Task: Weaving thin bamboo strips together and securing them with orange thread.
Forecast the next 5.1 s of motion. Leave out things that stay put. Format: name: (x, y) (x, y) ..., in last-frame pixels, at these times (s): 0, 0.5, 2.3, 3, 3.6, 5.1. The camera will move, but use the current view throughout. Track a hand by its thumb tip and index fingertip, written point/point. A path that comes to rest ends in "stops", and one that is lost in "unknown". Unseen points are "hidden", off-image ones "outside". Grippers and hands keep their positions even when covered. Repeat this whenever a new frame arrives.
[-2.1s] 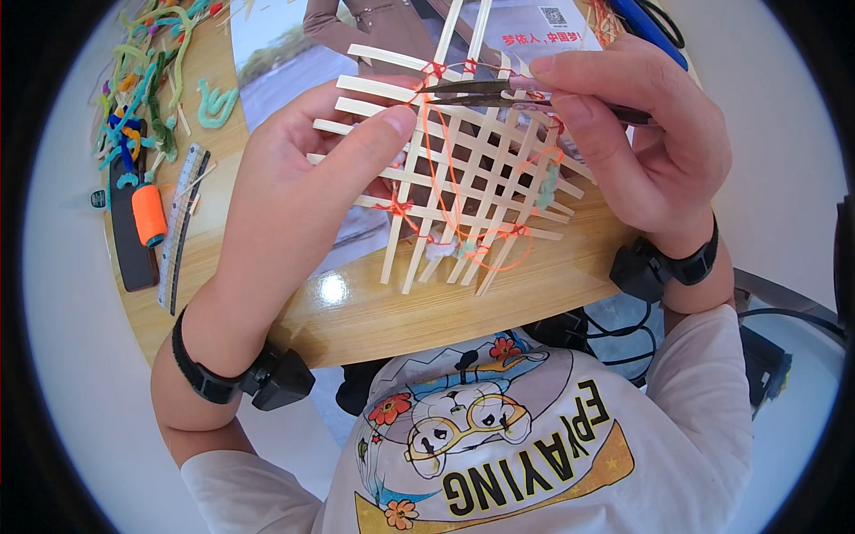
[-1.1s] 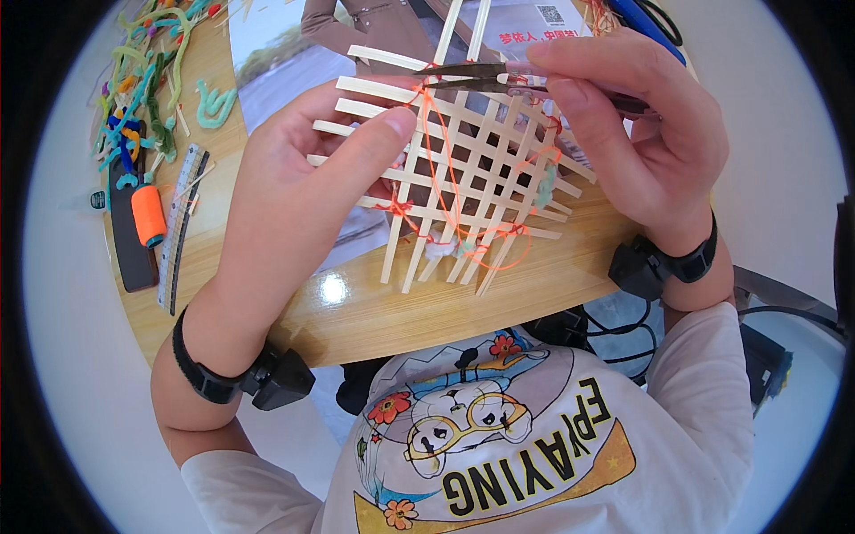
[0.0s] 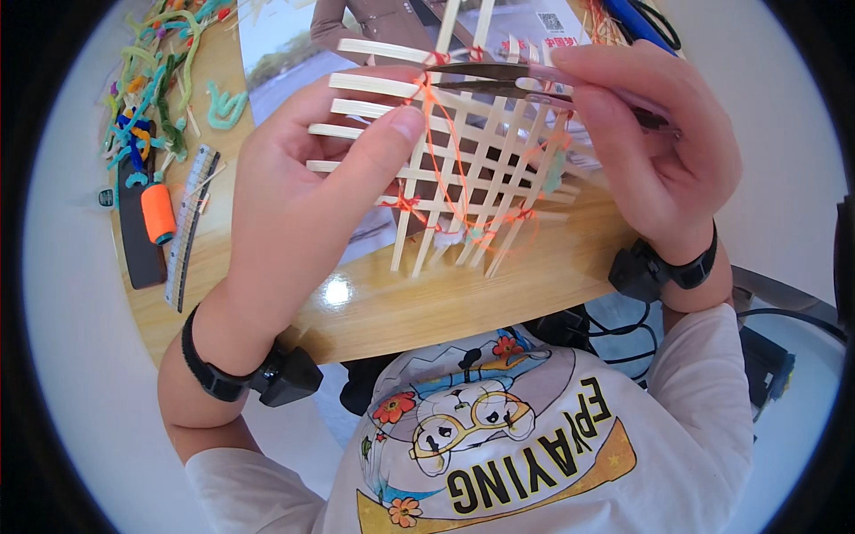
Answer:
woven bamboo strip lattice: (465, 152) (390, 27) (491, 180) (491, 181) (492, 185) (401, 41)
pink thread snips: (548, 91) (543, 72) (536, 58) hidden hidden hidden
length of orange thread: (456, 180) (376, 76) (473, 220) (473, 220) (477, 215) (371, 79)
left hand: (412, 120)/(404, 86) (299, 36)/outside (446, 154)/(429, 110) (447, 154)/(430, 110) (459, 167)/(437, 133) (300, 48)/(306, 7)
right hand: (605, 102)/(592, 63) (642, 108)/(591, 34) (649, 40)/(617, 24) unknown

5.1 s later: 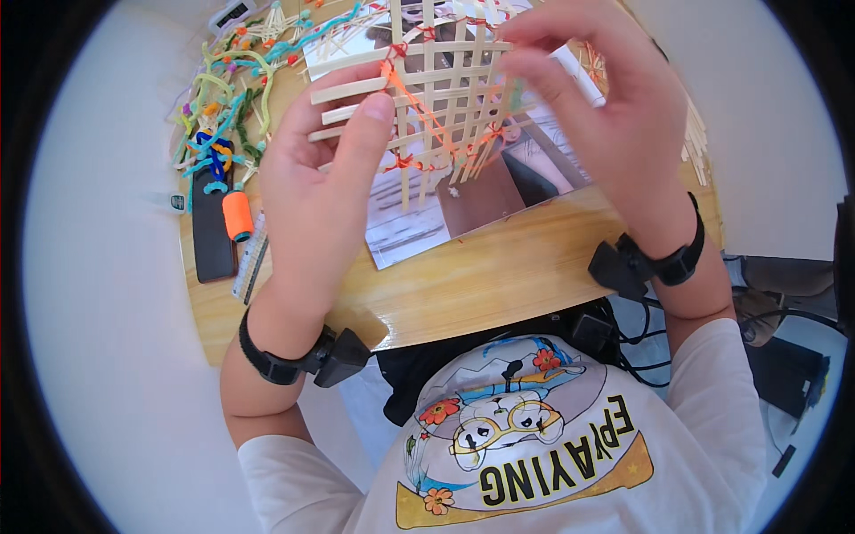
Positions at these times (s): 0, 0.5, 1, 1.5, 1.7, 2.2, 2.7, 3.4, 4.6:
woven bamboo strip lattice: (442, 93) (426, 51) (441, 51) (428, 67) (401, 66) (415, 76) (359, 49) (392, 56) (425, 87)
length of orange thread: (427, 117) (417, 79) (461, 82) (449, 96) (456, 98) (413, 145) (517, 166) (412, 203) (425, 99)
left hand: (383, 96)/(377, 67) (406, 119)/(388, 69) (419, 126)/(407, 71) (387, 103)/(363, 75) (361, 86)/(348, 67) (371, 88)/(363, 67) (317, 58)/(309, 42) (334, 63)/(324, 48) (396, 108)/(367, 74)
right hand: (529, 48)/(533, 23) (436, 99)/(447, 76) (478, 101)/(482, 87) (472, 105)/(455, 102) (484, 113)/(468, 106) (456, 177)/(450, 164) (781, 307)/(758, 289) (467, 352)/(457, 359) (445, 111)/(448, 110)

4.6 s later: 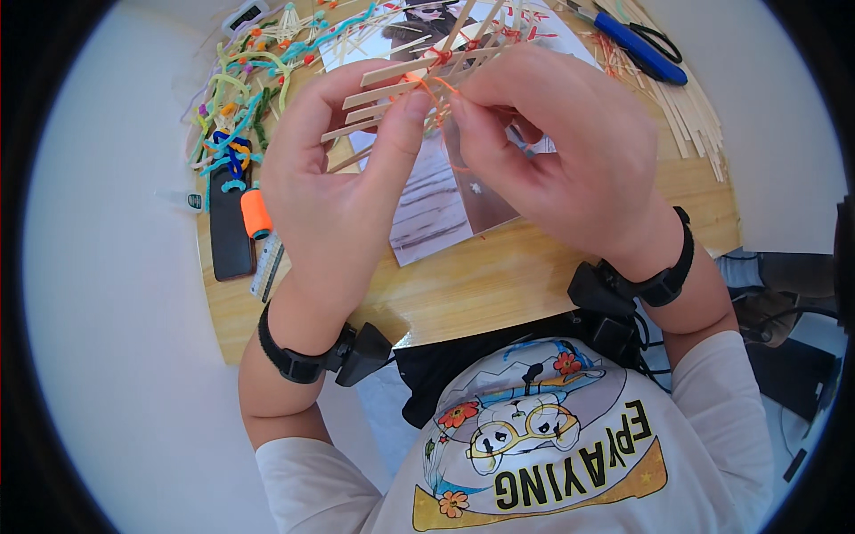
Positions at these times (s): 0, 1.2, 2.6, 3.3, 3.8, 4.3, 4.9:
length of orange thread: (449, 93) (447, 100) (450, 126) (449, 136) (453, 130) stops
left hand: (420, 103)/(390, 70) (422, 106)/(400, 76) (415, 112)/(403, 75) (424, 112)/(413, 78) (425, 112)/(408, 76) stops
right hand: (469, 105)/(472, 103) (465, 114)/(481, 120) (473, 122)/(477, 121) (469, 116)/(465, 109) (480, 103)/(474, 96) (480, 99)/(486, 97) (470, 106)/(482, 105)

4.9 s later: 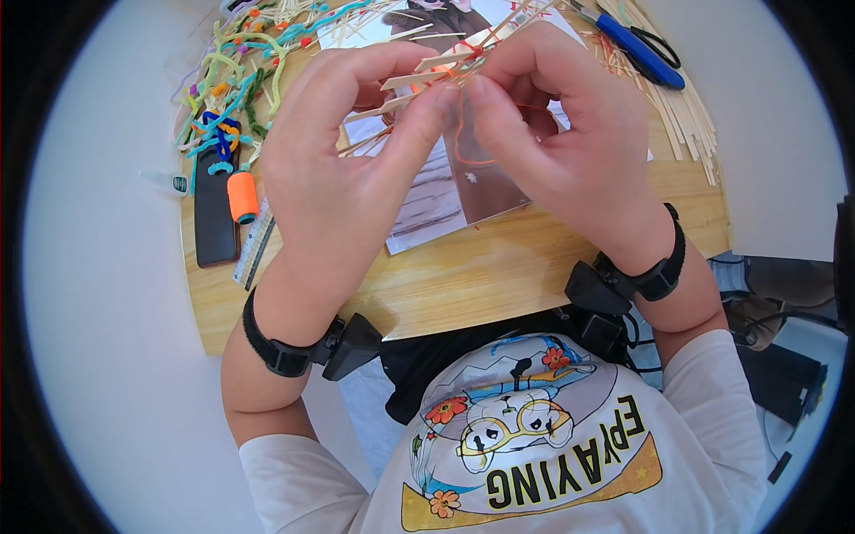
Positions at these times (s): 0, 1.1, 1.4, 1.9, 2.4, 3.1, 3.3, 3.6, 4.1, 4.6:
woven bamboo strip lattice: (461, 72) (379, 35) (395, 37) (412, 29) (432, 41) (446, 57) stops
length of orange thread: (461, 113) (481, 61) (473, 90) (461, 200) (425, 65) (443, 76) (440, 76) (448, 78) stops
left hand: (430, 95)/(413, 53) (335, 31)/(319, 19) (339, 29)/(326, 20) (358, 46)/(343, 29) (399, 70)/(374, 44) (418, 88)/(392, 57) (414, 88)/(389, 56) (414, 87)/(401, 51) unknown
right hand: (477, 90)/(490, 90) (628, 110)/(615, 110) (576, 161)/(574, 164) (557, 321)/(554, 318) (447, 88)/(448, 75) (467, 89)/(468, 80) (460, 99)/(463, 92) (466, 94)/(473, 92) (461, 91)/(473, 86) (469, 91)/(478, 85)

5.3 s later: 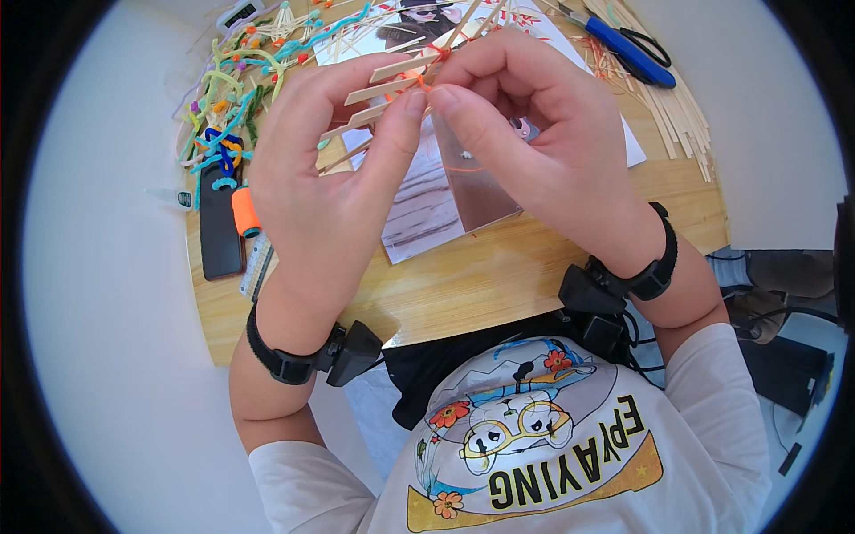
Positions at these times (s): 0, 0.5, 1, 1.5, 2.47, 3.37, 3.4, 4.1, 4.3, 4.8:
woven bamboo strip lattice: (432, 73) (440, 69) (439, 41) (405, 31) (422, 140) (404, 110) (408, 108) (439, 109) (440, 134) (440, 134)
length of orange thread: (432, 96) (450, 132) (444, 73) (465, 92) hidden (337, 96) (337, 95) (308, 108) (288, 132) (346, 142)
left hand: (415, 104)/(391, 67) (424, 103)/(409, 64) (408, 112)/(427, 60) (386, 125)/(441, 88) (413, 146)/(425, 129) (208, 63)/(219, 52) (196, 66)/(206, 57) (145, 105)/(147, 108) (149, 88)/(159, 93) outside
right hand: (449, 109)/(447, 94) (457, 100)/(454, 89) (480, 71)/(458, 79) (482, 63)/(459, 101) (434, 134)/(455, 167) (452, 91)/(455, 137) (453, 91)/(454, 134) (481, 111)/(494, 141) (515, 110)/(545, 143) (543, 37)/(438, 47)

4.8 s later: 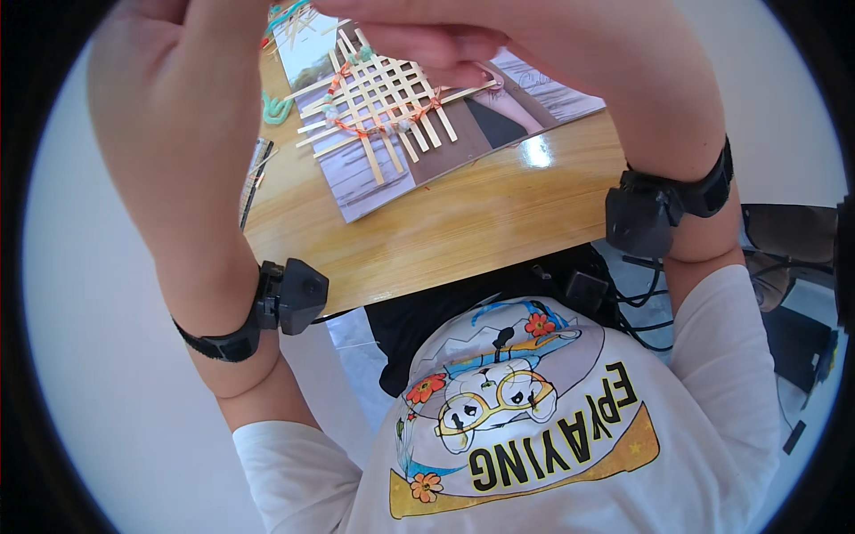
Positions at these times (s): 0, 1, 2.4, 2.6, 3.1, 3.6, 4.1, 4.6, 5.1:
woven bamboo strip lattice: (379, 93) (383, 78) (360, 55) (362, 66) (397, 81) (410, 88) (408, 86) (396, 84) (388, 99)
length of orange thread: (295, 114) (527, 158) (466, 178) (466, 143) (505, 65) (480, 65) (526, 51) (520, 49) (438, 81)
left hand: outside (408, 125)/(399, 120) (380, 95)/(371, 90) (349, 82)/(352, 71) (314, 75)/(348, 66) (357, 83)/(363, 58) (356, 90)/(358, 53) (360, 82)/(346, 49) (363, 98)/(345, 61)
right hand: outside/(310, 12) (632, 164)/(615, 186) (518, 269)/(499, 262) (520, 221)/(505, 218) (604, 64)/(577, 65) (596, 75)/(572, 75) (684, 29)/(654, 9) (683, 29)/(666, 17) (565, 74)/(547, 63)

